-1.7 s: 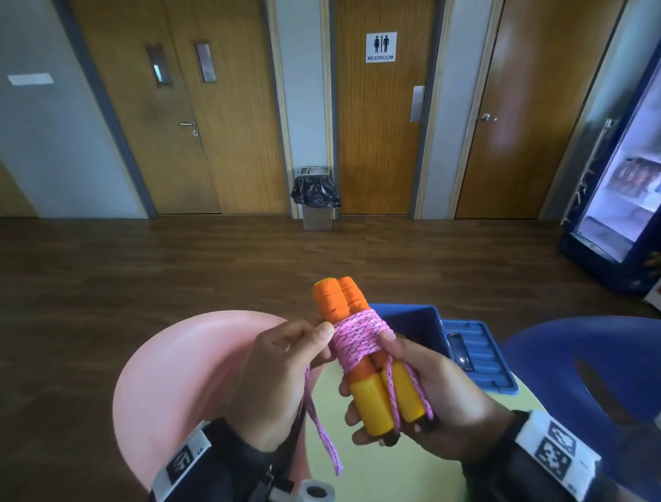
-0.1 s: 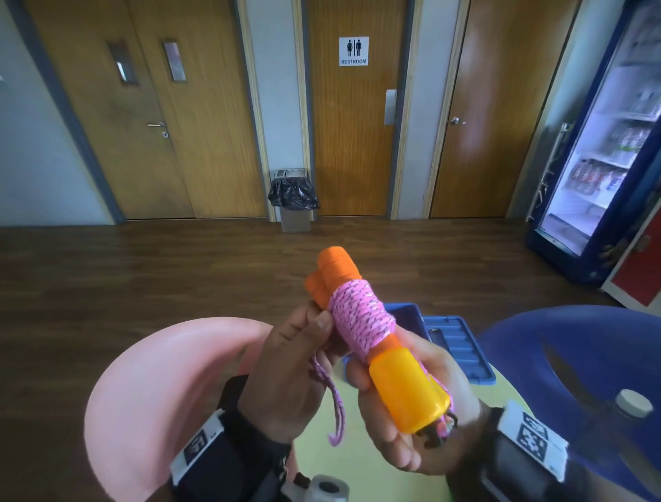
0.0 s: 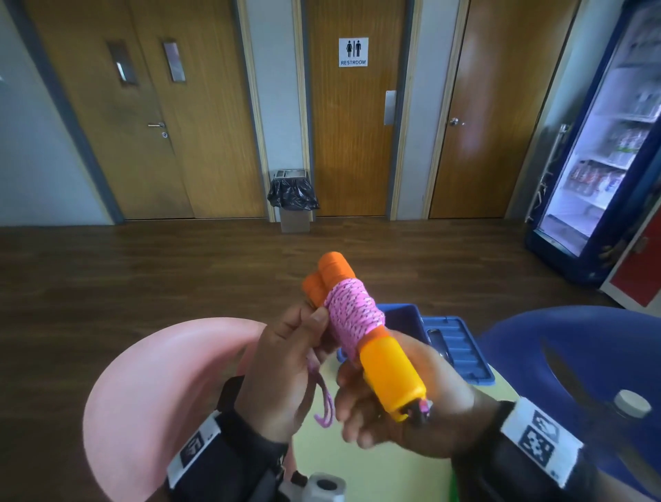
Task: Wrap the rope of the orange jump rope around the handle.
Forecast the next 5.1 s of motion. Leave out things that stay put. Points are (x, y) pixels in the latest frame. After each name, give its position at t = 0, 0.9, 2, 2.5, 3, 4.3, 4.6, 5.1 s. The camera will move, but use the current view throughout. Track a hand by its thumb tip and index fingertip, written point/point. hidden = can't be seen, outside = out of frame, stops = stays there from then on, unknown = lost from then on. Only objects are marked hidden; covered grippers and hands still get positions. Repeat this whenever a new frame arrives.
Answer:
orange jump rope with pink cord: (364, 331) (377, 361) (361, 362) (377, 365) (381, 376) (394, 380) (396, 391) (387, 382)
left hand: (337, 310)/(328, 340) (339, 329)/(330, 358) (344, 322)/(330, 355) (339, 320)/(349, 335) (375, 329)/(352, 358) (352, 342)/(348, 365) (370, 337)/(363, 357) (367, 323)/(382, 345)
right hand: (407, 365)/(381, 407) (386, 334)/(345, 370) (327, 382)/(355, 314) (362, 371)/(364, 330) (377, 324)/(362, 342) (395, 320)/(377, 343) (391, 322)/(348, 368) (380, 335)/(364, 348)

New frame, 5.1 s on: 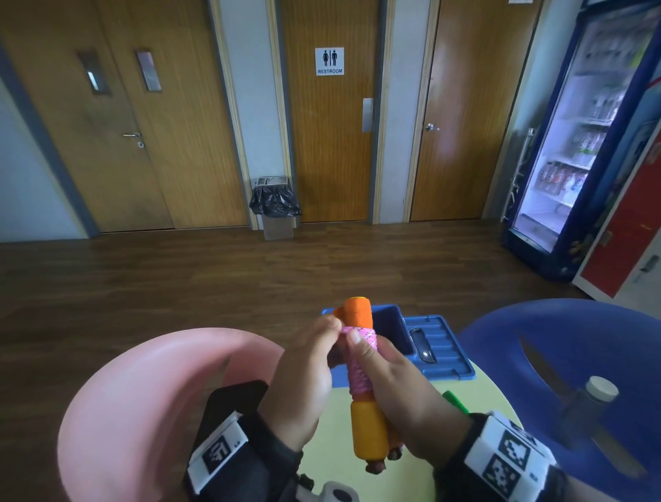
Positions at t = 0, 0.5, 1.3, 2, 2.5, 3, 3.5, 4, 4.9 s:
orange jump rope with pink cord: (362, 379) (377, 387) (377, 380) (376, 361) (379, 362) (376, 394) (369, 390) (405, 389) (579, 378)
left hand: (343, 323)/(357, 343) (339, 346)/(339, 356) (345, 337)/(332, 353) (334, 331)/(331, 353) (349, 340)/(350, 357) (345, 348)/(344, 369) (367, 349)/(348, 370) (397, 331)/(393, 346) (561, 336)/(554, 349)
right hand: (353, 333)/(341, 348) (357, 340)/(347, 358) (366, 323)/(337, 362) (370, 308)/(368, 329) (363, 316)/(369, 334) (367, 332)/(344, 373) (359, 340)/(342, 350) (396, 329)/(373, 349) (559, 317)/(523, 351)

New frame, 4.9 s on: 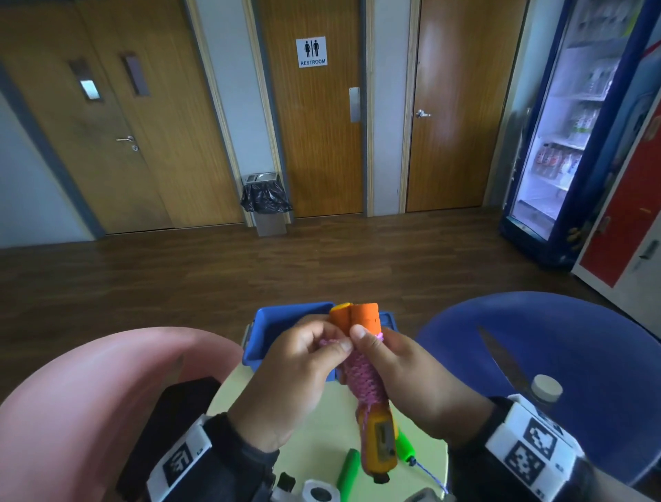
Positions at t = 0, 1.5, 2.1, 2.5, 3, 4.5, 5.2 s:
orange jump rope with pink cord: (368, 387) (442, 396) (440, 400) (423, 385) (357, 362) (175, 368) (173, 384)
left hand: (350, 343)/(350, 355) (411, 349)/(420, 346) (409, 362)/(421, 354) (394, 344)/(395, 344) (333, 329)/(341, 322) (168, 344)/(149, 320) (156, 337)/(157, 319)
right hand: (347, 322)/(342, 356) (434, 329)/(407, 368) (417, 319)/(400, 361) (393, 346)/(382, 336) (338, 393)/(337, 334) (158, 387)/(177, 348) (148, 421)/(176, 383)

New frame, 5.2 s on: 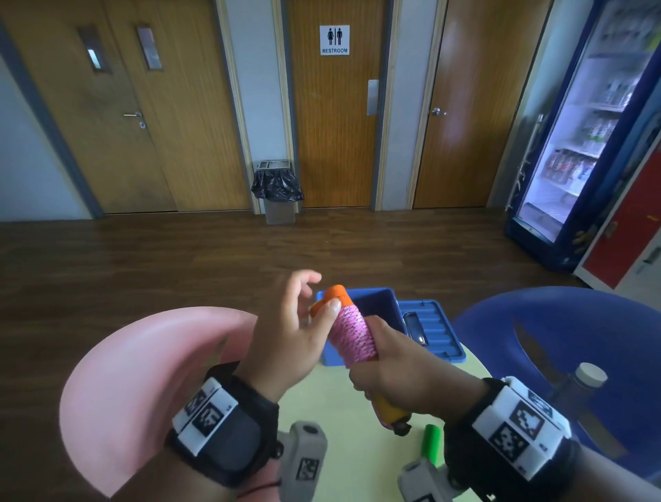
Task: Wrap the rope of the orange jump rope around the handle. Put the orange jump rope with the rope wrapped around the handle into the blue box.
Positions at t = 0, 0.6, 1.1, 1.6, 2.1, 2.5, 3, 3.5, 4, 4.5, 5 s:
orange jump rope with pink cord: (358, 347) (337, 353) (346, 353) (388, 334) (421, 328) (381, 340) (324, 341) (305, 331) (295, 331) (308, 332) hidden
left hand: (335, 302)/(330, 286) (322, 298)/(313, 340) (329, 300)/(312, 334) (369, 289)/(351, 314) (396, 291)/(382, 314) (352, 307)/(341, 331) (310, 303)/(311, 328) (291, 296)/(289, 319) (272, 304)/(277, 318) (295, 328)/(299, 334) unknown
right hand: (350, 379)/(351, 348) (355, 348)/(354, 364) (368, 350)/(358, 357) (413, 333)/(396, 338) (445, 326)/(426, 332) (399, 324)/(391, 335) (347, 325)/(342, 337) (319, 330)/(326, 327) (312, 325)/(318, 323) (329, 326)/(335, 305) unknown

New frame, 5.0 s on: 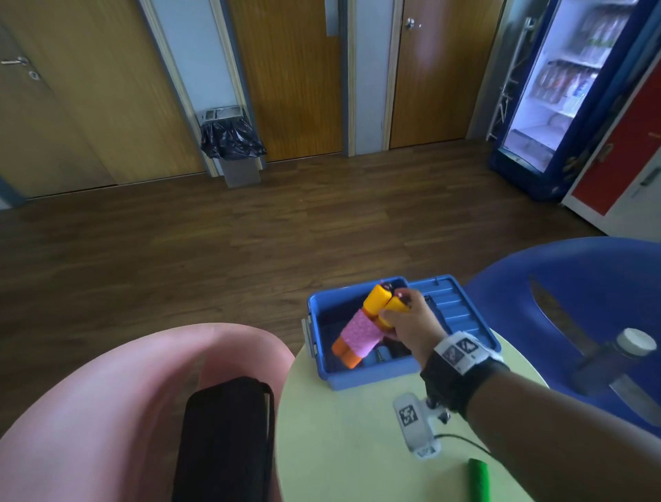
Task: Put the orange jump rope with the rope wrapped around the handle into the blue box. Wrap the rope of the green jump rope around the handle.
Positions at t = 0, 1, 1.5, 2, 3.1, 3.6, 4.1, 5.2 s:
green jump rope with blue cord: (478, 481) (478, 481) (478, 481) (478, 481) hidden hidden outside outside

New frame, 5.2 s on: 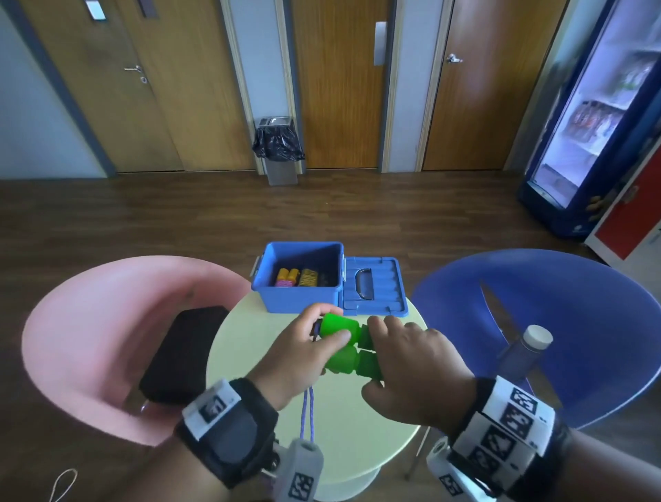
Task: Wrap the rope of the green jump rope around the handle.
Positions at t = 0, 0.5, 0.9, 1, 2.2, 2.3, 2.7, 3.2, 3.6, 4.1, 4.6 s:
green jump rope with blue cord: (353, 347) (334, 336) (344, 329) (365, 309) (408, 292) (403, 295) (396, 297) (365, 319) (323, 412) (325, 369) (325, 310)
left hand: (349, 329)/(344, 316) (315, 300)/(316, 309) (310, 293)/(321, 305) (306, 293)/(321, 310) (334, 347)/(324, 369) (342, 353)/(327, 373) (350, 356)/(323, 376) (354, 359)/(316, 365) (327, 333)/(313, 340) (335, 307)/(322, 329) (314, 325)/(323, 323)
right hand: (375, 387)/(384, 358) (360, 374)/(356, 318) (367, 352)/(377, 332) (368, 351)/(378, 336) (418, 323)/(421, 310) (419, 321)/(422, 306) (413, 318)/(415, 304) (392, 334)/(390, 319) (358, 403)/(352, 384) (355, 387)/(364, 365) (338, 337)/(359, 311)

